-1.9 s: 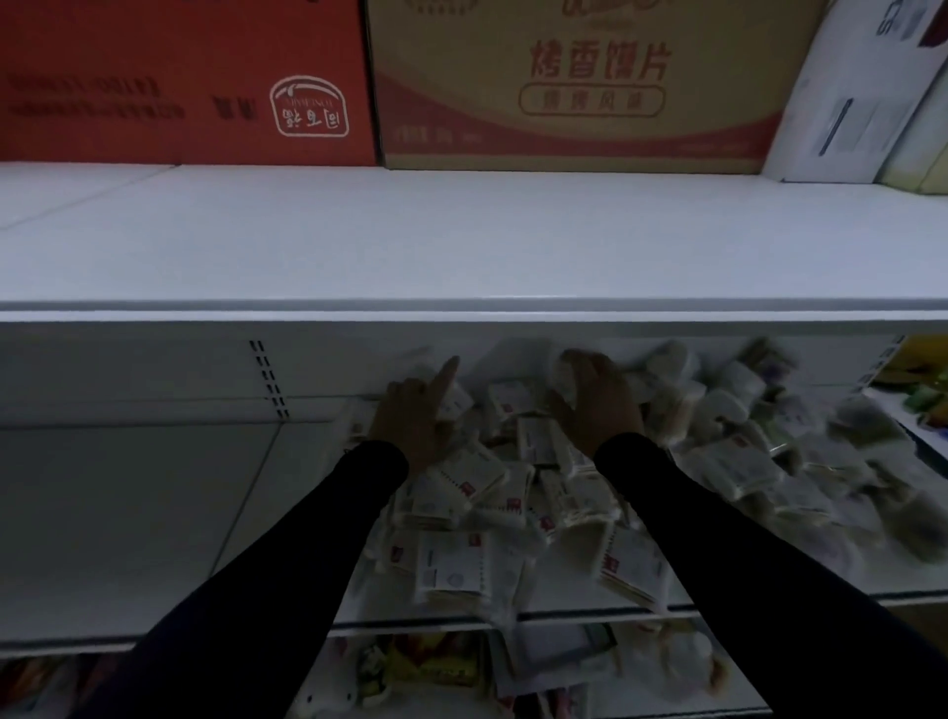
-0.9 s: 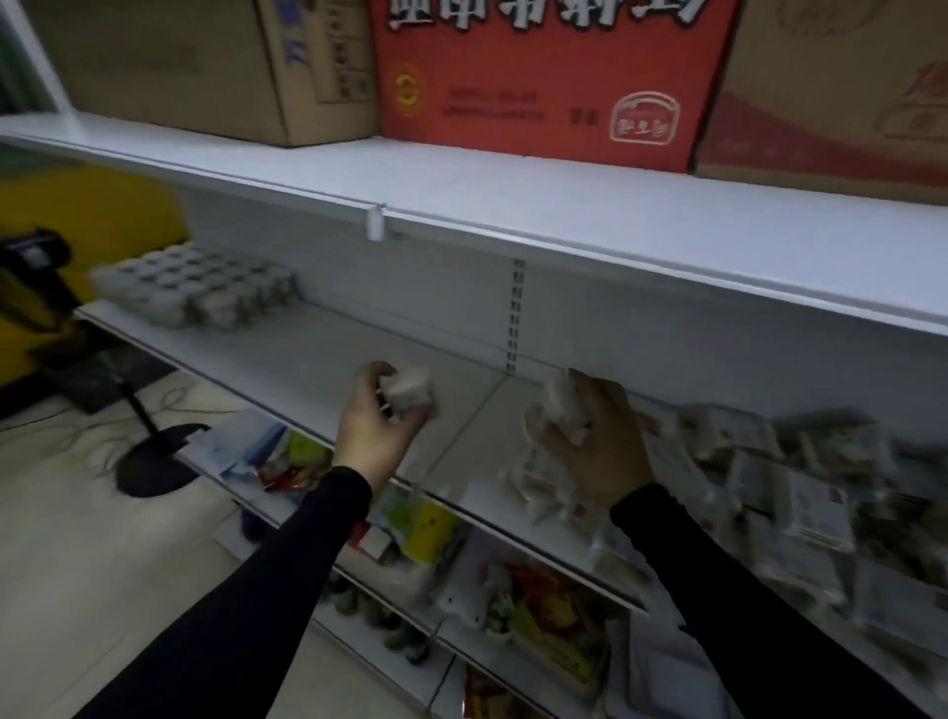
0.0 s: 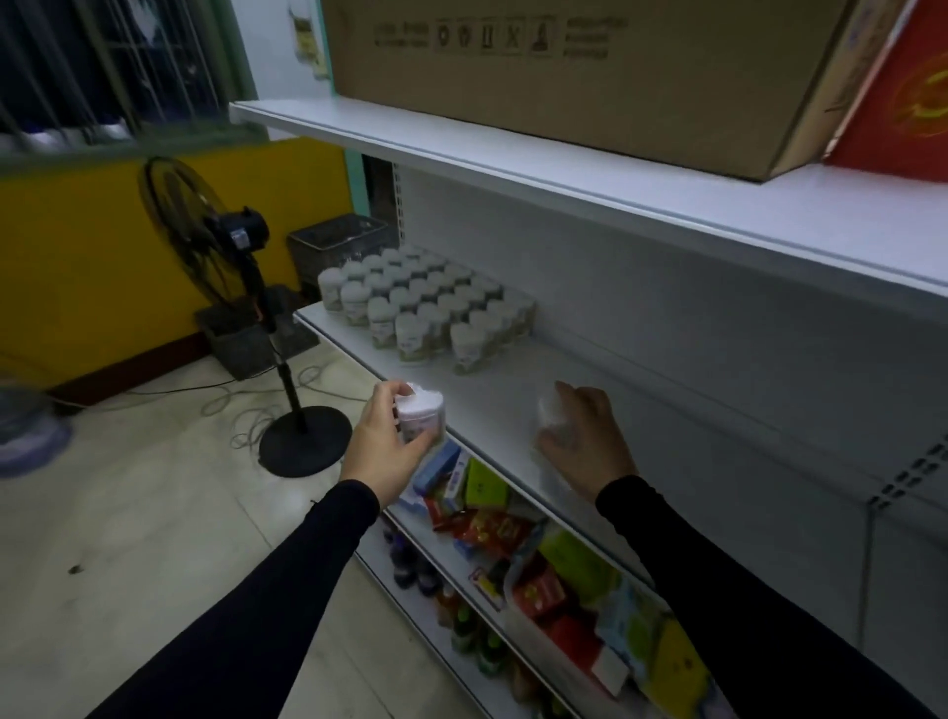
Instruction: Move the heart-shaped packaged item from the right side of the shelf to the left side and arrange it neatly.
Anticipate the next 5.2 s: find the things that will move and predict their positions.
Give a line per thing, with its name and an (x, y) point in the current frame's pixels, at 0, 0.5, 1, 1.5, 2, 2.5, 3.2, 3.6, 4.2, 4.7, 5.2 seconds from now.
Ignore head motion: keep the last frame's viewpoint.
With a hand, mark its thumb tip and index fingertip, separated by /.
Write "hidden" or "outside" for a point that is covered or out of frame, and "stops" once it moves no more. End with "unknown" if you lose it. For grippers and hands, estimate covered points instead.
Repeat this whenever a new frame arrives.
white heart-shaped cotton swab box: (419, 412) (445, 370) (453, 362) stops
white heart-shaped cotton swab box: (554, 417) (530, 376) (531, 374) (540, 366) (552, 351) (548, 324) stops
left hand: (435, 429)/(414, 397) (452, 377)/(432, 332) (457, 362)/(439, 332) (459, 359)/(446, 328) (520, 421)/(513, 383) (519, 422)/(514, 382) (519, 423)/(513, 385) (528, 419)/(541, 393) (881, 631)/(868, 594) outside outside
right hand: (544, 430)/(560, 383) (522, 392)/(535, 355) (521, 390)/(535, 353) (529, 384)/(548, 350) (537, 370)/(559, 338) (535, 346)/(558, 317) (561, 338)/(589, 314) (628, 439)/(682, 412) outside unknown

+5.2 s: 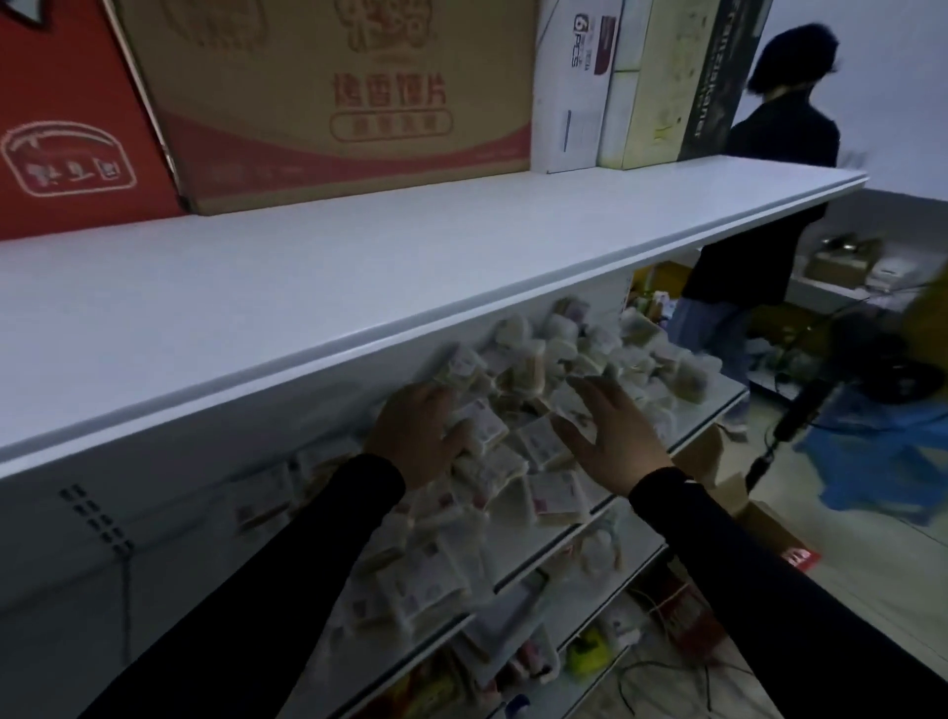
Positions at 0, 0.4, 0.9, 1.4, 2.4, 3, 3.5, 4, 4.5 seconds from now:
white heart-shaped cotton swab box: hidden hidden (548, 358) (555, 362) outside outside outside outside outside
left hand: (468, 424)/(451, 409) (498, 366)/(466, 367) (487, 379)/(474, 344) (463, 363)/(429, 345) unknown
right hand: (556, 416)/(571, 375) (526, 365)/(527, 325) (538, 376)/(527, 355) (544, 377)/(532, 341) outside outside outside outside outside

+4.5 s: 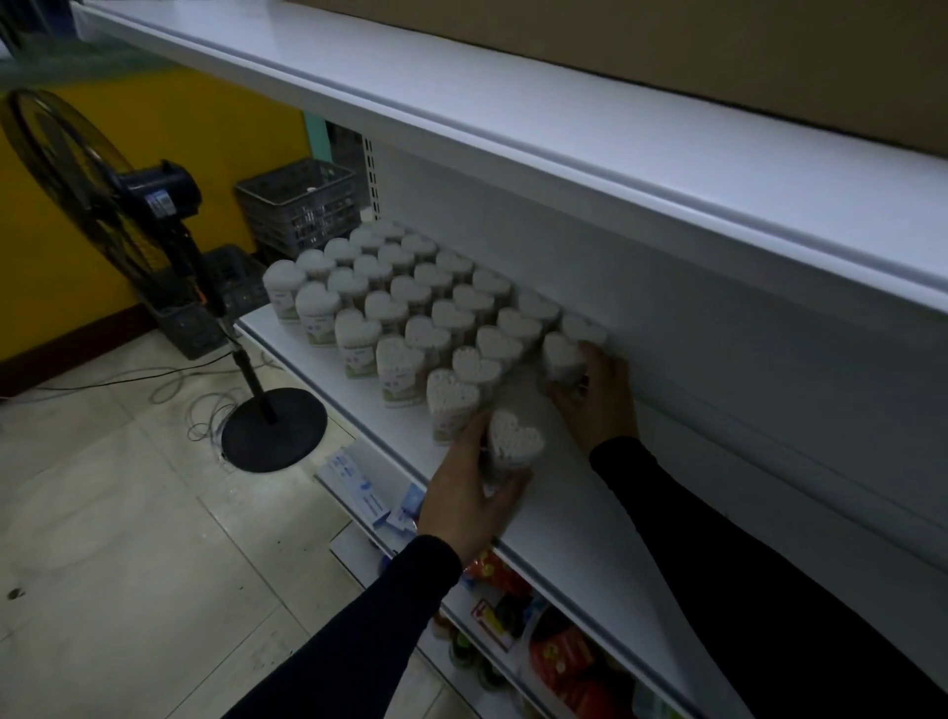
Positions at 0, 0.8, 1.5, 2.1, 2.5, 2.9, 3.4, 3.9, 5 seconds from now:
white heart-shaped cotton swab box: (514, 446) (547, 410) (546, 386) stops
left hand: (529, 469)/(497, 412) (559, 435)/(508, 383) (553, 410)/(516, 379) (552, 416)/(516, 374) (574, 461)/(548, 416) (653, 542)/(634, 466) outside unknown
right hand: (544, 389)/(577, 350) (620, 471)/(635, 451) (624, 473)/(631, 435) (617, 474)/(632, 455) (630, 469)/(649, 426) (798, 637)/(850, 556) outside unknown

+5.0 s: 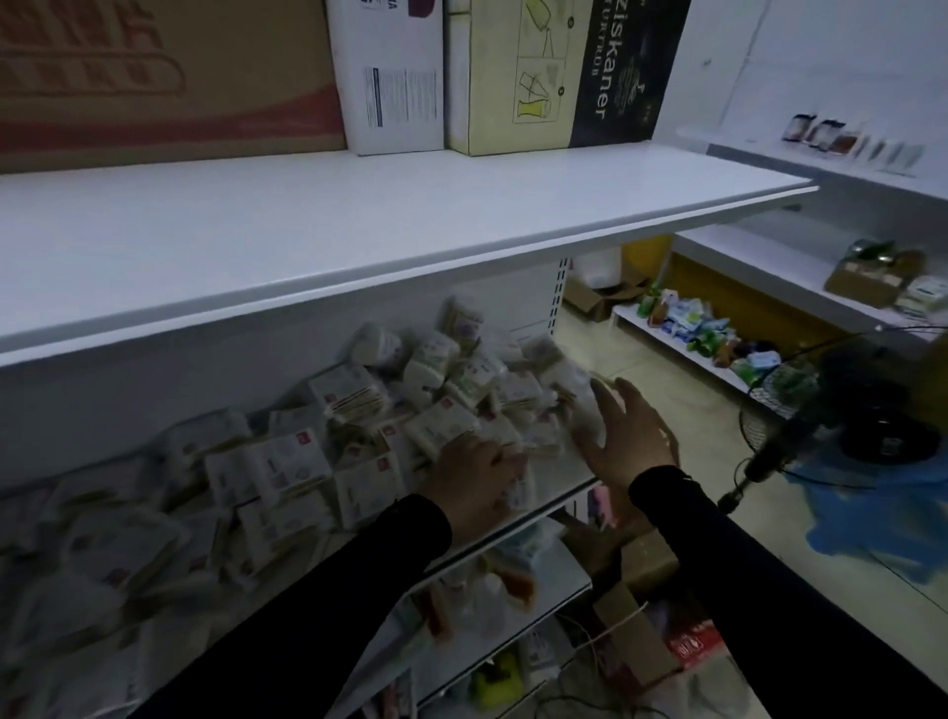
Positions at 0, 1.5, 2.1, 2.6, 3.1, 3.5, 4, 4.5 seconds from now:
white heart-shaped cotton swab box: (514, 477) hidden hidden outside hidden hidden hidden hidden
white heart-shaped cotton swab box: (587, 411) outside outside outside outside hidden hidden hidden
right hand: (578, 424)/(598, 379) outside outside outside outside unknown

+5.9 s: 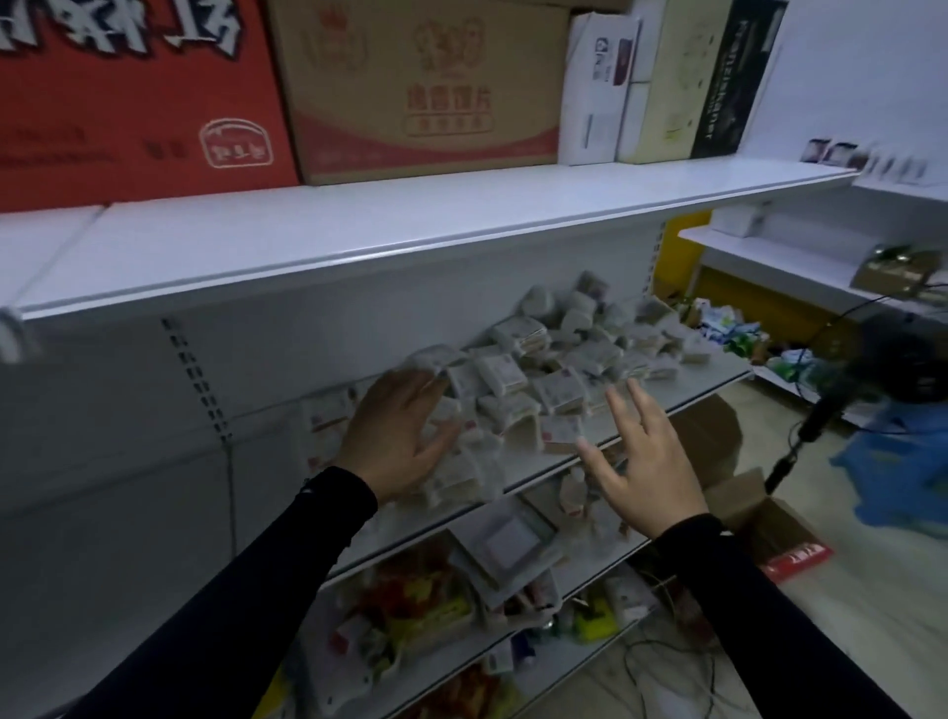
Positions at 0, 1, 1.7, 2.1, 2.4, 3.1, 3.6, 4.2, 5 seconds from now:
white heart-shaped cotton swab box: hidden (600, 294) (605, 305) (558, 299) (451, 355) outside outside outside outside
white heart-shaped cotton swab box: hidden (619, 309) (631, 304) (611, 300) (541, 321) (86, 623) outside outside outside
left hand: (460, 413)/(439, 393) (596, 312)/(578, 285) (598, 332)/(575, 311) (553, 316)/(511, 297) (448, 365)/(403, 343) outside outside outside outside
right hand: (583, 440)/(608, 385) (608, 320)/(611, 293) (617, 319)/(618, 289) (601, 319)/(593, 290) (538, 341)/(515, 316) (91, 644)/(60, 583) outside outside outside

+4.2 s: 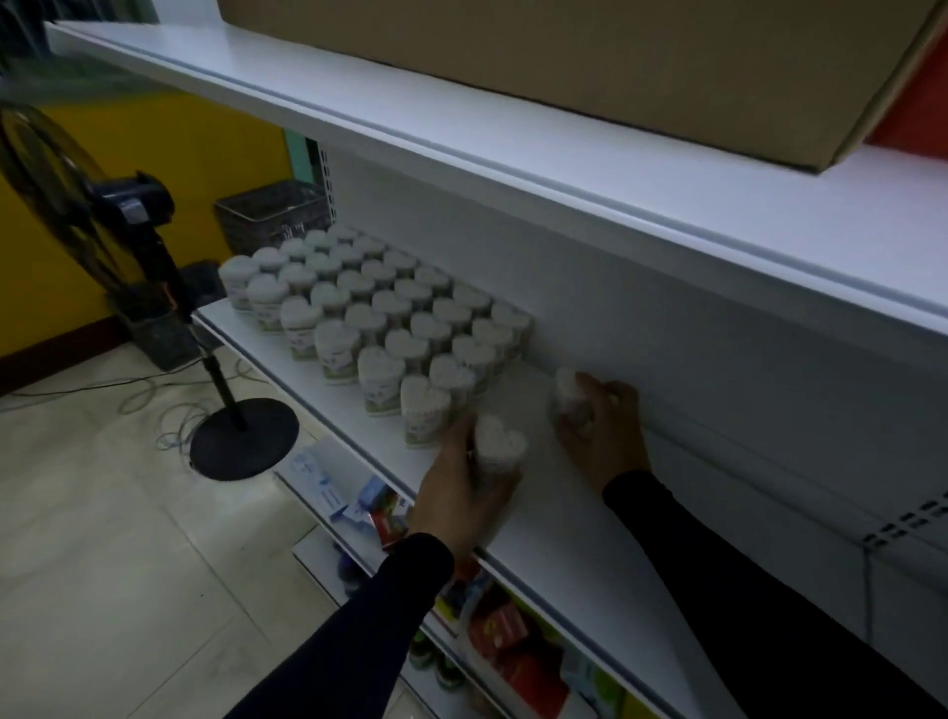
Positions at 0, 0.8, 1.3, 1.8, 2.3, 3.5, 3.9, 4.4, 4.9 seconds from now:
white heart-shaped cotton swab box: (498, 449) (499, 437) (531, 382) (535, 365) (536, 364) (549, 390) hidden hidden hidden
white heart-shaped cotton swab box: (570, 397) (548, 347) (551, 344) (551, 344) (551, 344) (551, 344) hidden hidden hidden
left hand: (517, 465)/(476, 411) (517, 459)/(488, 412) (541, 408)/(499, 370) (545, 388)/(506, 363) (545, 384)/(507, 360) (819, 573)/(795, 491) outside unknown
right hand: (558, 427)/(577, 385) (540, 368)/(566, 325) (586, 466)/(605, 432) (594, 475)/(603, 431) (597, 477)/(605, 431) outside unknown

